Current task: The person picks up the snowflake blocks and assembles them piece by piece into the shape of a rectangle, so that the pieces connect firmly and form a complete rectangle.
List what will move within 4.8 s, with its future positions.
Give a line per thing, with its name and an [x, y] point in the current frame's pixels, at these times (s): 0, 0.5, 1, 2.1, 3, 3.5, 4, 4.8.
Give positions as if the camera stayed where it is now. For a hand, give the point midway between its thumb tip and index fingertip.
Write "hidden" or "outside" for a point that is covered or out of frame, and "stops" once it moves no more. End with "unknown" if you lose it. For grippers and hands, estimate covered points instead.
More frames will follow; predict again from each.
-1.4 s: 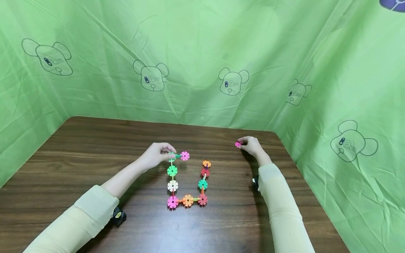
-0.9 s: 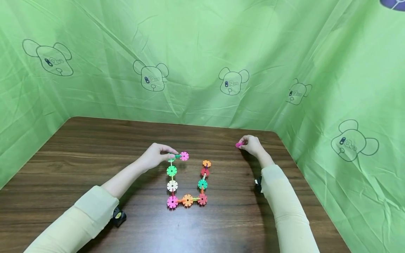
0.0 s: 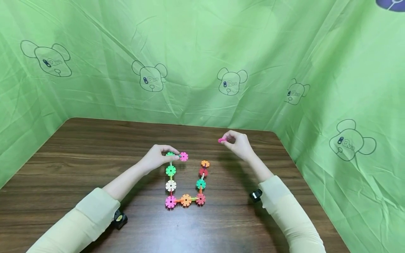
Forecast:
pink snowflake block: [222, 141] [209, 144] [197, 154] [191, 157] [190, 159] [188, 159] [188, 159] [189, 151]
right hand: [222, 142] [209, 146] [197, 155] [189, 159] [189, 161] [199, 161] [201, 169] [199, 155]

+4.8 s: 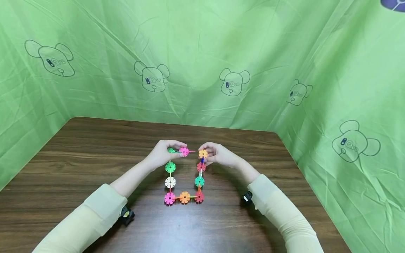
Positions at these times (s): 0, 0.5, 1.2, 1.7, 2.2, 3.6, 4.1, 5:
pink snowflake block: [192, 151] [193, 149] [193, 150] [193, 150] [191, 149] [180, 140] [175, 144] [169, 152]
multicolored snowflake block frame: [185, 175] [185, 173] [185, 173] [184, 173] [185, 173] [185, 161] [189, 159] [186, 161]
left hand: [184, 151] [185, 149] [188, 150] [189, 152] [188, 152] [173, 141] [170, 148] [165, 158]
right hand: [201, 156] [198, 151] [198, 151] [198, 151] [196, 150] [208, 164] [211, 154] [206, 152]

